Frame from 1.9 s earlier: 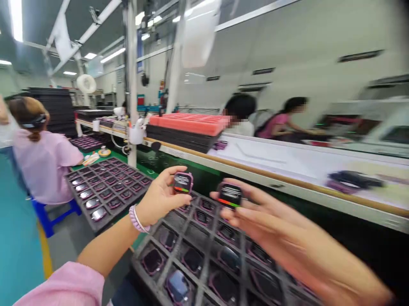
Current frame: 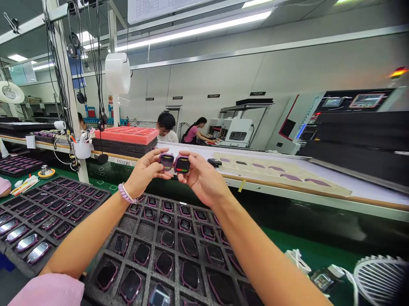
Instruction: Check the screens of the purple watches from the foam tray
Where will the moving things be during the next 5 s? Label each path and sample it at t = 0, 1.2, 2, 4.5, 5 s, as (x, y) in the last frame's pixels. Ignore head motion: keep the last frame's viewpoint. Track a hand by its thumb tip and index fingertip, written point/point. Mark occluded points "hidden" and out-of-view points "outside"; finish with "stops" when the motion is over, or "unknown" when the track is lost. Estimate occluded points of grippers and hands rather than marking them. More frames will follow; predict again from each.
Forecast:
purple smartwatch: (167, 161) (161, 137) (161, 170) (125, 191) (129, 213)
purple smartwatch: (183, 165) (182, 138) (177, 171) (173, 203) (152, 220)
left hand: (165, 167)/(168, 150) (170, 146)/(165, 125) (168, 174)/(165, 158) (122, 187)/(127, 182) (134, 222)/(136, 204)
right hand: (187, 155)/(180, 154) (180, 149)/(181, 127) (177, 175)/(174, 161) (166, 204)/(163, 200) (151, 230)/(149, 211)

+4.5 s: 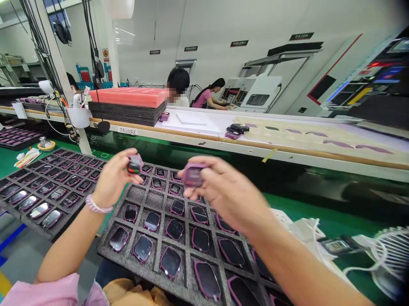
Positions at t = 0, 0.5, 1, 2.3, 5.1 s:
purple smartwatch: (135, 165) (140, 187) (139, 187) (139, 194) (139, 194)
purple smartwatch: (194, 176) (163, 192) (155, 198) stops
left hand: (129, 160)/(134, 153) (143, 194)/(144, 176) (143, 191)/(144, 183) unknown
right hand: (187, 178)/(180, 173) (163, 203)/(159, 183) (155, 204)/(152, 191) (184, 225)/(171, 214) (176, 246)/(169, 227)

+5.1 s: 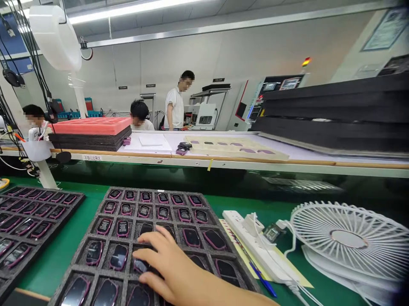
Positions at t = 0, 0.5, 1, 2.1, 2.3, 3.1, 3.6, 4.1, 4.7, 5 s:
purple smartwatch: (146, 229) (146, 229) (146, 229) (138, 191) (137, 198) (135, 202) stops
purple smartwatch: (168, 231) (168, 231) (168, 231) (152, 193) (148, 200) (149, 204) (149, 205) stops
right hand: (140, 283)/(132, 260) (137, 296)/(128, 258) (164, 222)/(160, 219) (150, 190)/(149, 190) (150, 198)/(146, 193) (153, 206)/(147, 196) (153, 208)/(147, 197) (153, 210)/(147, 198) stops

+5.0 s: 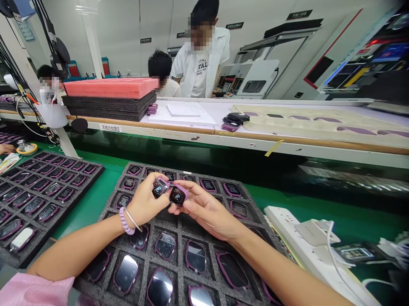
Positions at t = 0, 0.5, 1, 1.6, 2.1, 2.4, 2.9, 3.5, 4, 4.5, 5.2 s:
purple smartwatch: (178, 196) (179, 196) (178, 195) (186, 190) (183, 190) (179, 192) (181, 191) (181, 192) (181, 193) stops
left hand: (168, 193)/(166, 181) (168, 195)/(167, 181) (169, 195)/(167, 180) (169, 182)/(166, 176) (171, 187)/(167, 173) (167, 192)/(167, 176) (168, 193)/(168, 178) (165, 192)/(165, 176) (166, 193)/(167, 177) stops
right hand: (184, 201)/(174, 184) (184, 202)/(173, 185) (184, 202)/(173, 184) (187, 189)/(180, 179) (186, 190)/(176, 178) (184, 197)/(175, 180) (186, 195)/(180, 182) (187, 197)/(181, 184) stops

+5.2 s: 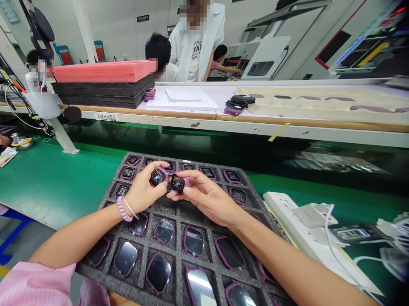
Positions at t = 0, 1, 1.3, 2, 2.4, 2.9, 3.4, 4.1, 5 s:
purple smartwatch: (158, 177) (163, 174) (165, 177) (167, 179) stops
purple smartwatch: (178, 184) (184, 176) (184, 179) (184, 180) stops
left hand: (165, 183)/(168, 166) (168, 175)/(165, 161) (168, 178)/(166, 167) (172, 184)/(168, 170) (171, 183)/(168, 171) (170, 182)/(168, 171) (168, 176)/(171, 170) (169, 181)/(171, 171) (170, 184)/(171, 171)
right hand: (184, 188)/(177, 176) (186, 177)/(179, 167) (184, 182)/(178, 168) (183, 182)/(178, 171) (181, 187)/(177, 170) (182, 187)/(178, 170) (185, 178)/(179, 171) (182, 186)/(179, 172) (185, 187)/(179, 172)

